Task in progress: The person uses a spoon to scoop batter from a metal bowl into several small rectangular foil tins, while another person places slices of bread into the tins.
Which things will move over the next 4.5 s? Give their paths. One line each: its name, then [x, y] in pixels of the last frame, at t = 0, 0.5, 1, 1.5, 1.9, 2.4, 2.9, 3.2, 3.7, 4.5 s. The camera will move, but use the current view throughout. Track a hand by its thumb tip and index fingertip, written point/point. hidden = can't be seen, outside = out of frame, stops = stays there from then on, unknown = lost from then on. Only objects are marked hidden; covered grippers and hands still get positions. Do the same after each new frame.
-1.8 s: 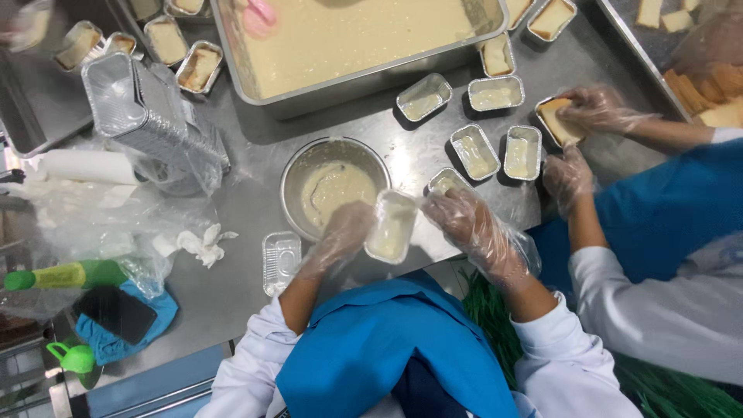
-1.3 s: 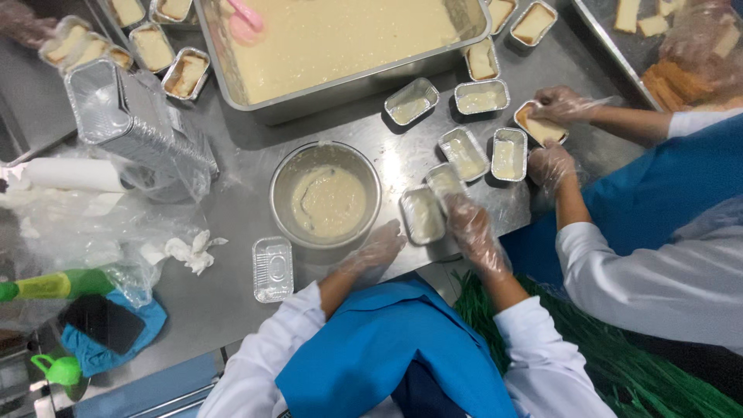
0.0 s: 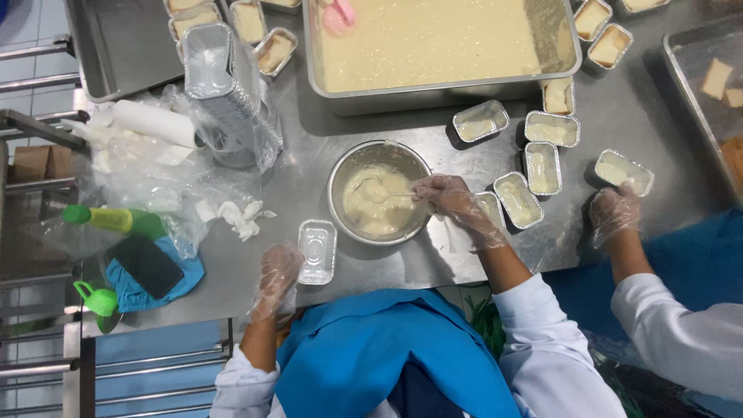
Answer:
metal spoon: [392, 194] [381, 227] [404, 224] [421, 213] [443, 219] [479, 217] [449, 200] [435, 192] [416, 181] [394, 205]
small rectangular foil tin: [488, 212] [488, 212] [488, 212] [488, 212] [488, 212] [488, 212] [488, 212] [512, 199] [539, 170] [539, 170]
small rectangular foil tin: [316, 251] [325, 247] [381, 224] [391, 224] [412, 225] [435, 230] [453, 252] [478, 215] [508, 177] [508, 177]
small rectangular foil tin: [518, 200] [518, 200] [518, 200] [518, 200] [518, 200] [518, 200] [518, 200] [537, 184] [570, 164] [570, 164]
left hand: [299, 250]/[293, 250] [308, 236]/[301, 240] [356, 217]/[356, 222] [370, 214]/[370, 213] [391, 213]/[392, 211] [421, 217]/[420, 216] [439, 250]/[436, 247] [444, 244]/[443, 243] [304, 246]/[285, 236] [291, 244]/[285, 252]
right hand: [418, 190]/[414, 187] [414, 220]/[408, 219] [434, 215]/[416, 210] [450, 206]/[437, 202] [464, 212]/[455, 209] [502, 220]/[494, 207] [494, 266]/[490, 256] [513, 232]/[511, 218] [431, 184]/[425, 183] [416, 201]/[412, 200]

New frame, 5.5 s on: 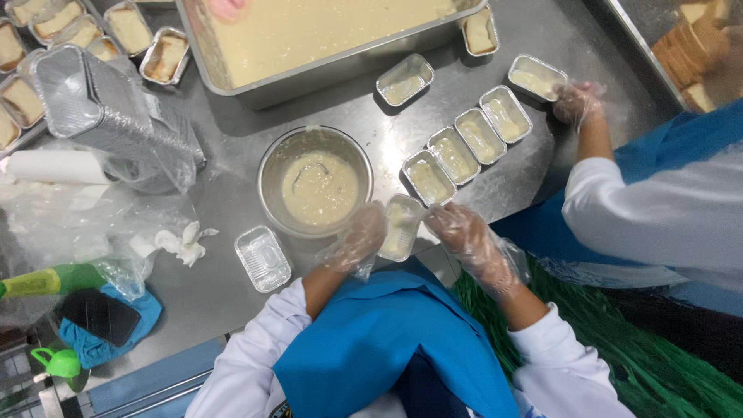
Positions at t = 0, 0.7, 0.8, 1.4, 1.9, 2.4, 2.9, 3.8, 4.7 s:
metal spoon: [416, 216] [398, 165] [396, 158] [317, 187] [321, 214] [408, 234] [374, 215] [325, 187] [379, 203]
small rectangular foil tin: [399, 226] [405, 121] stops
small rectangular foil tin: [262, 258] [255, 259] [262, 263] [252, 260] [313, 225] [393, 241] [403, 179] [386, 178] [386, 178]
small rectangular foil tin: hidden hidden hidden hidden [262, 259] [262, 259] [262, 259] [277, 259] [364, 223]
left hand: [379, 224]/[378, 223] [282, 247]/[272, 239] [255, 261]/[238, 257] [242, 265]/[241, 274] [295, 228]/[294, 223] [369, 236]/[365, 238] [386, 222]/[381, 214] [255, 267]/[254, 270] [341, 218]/[341, 216]
right hand: [441, 228]/[427, 216] [462, 163]/[452, 166] [427, 167]/[420, 164] [335, 176]/[331, 178] [353, 207]/[338, 205] [422, 225]/[416, 221] [434, 179]/[431, 171] [339, 176]/[336, 181] [411, 201]/[396, 198]

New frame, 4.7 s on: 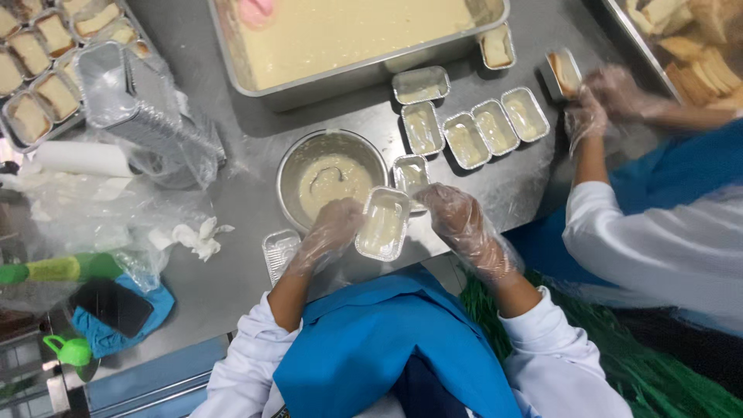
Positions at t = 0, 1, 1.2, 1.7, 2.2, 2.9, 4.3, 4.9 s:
metal spoon: [403, 202] [389, 183] [388, 180] [331, 191] [338, 184] [350, 184] [345, 188] [375, 222]
small rectangular foil tin: [382, 223] [459, 179] stops
small rectangular foil tin: [281, 254] [281, 254] [281, 254] [274, 266] [254, 251] [266, 262] [257, 258] [353, 226]
left hand: [361, 217]/[361, 215] [312, 228]/[308, 217] [263, 263]/[247, 257] [267, 264]/[263, 267] [245, 255]/[238, 261] [254, 260]/[254, 267] [252, 250]/[243, 258] [338, 218]/[339, 217]
right hand: [434, 201]/[420, 198] [496, 190]/[492, 177] [419, 189]/[416, 187] [348, 182]/[346, 184] [369, 176]/[364, 174] [378, 179]/[375, 178] [378, 184]/[374, 181] [410, 221]/[392, 220]

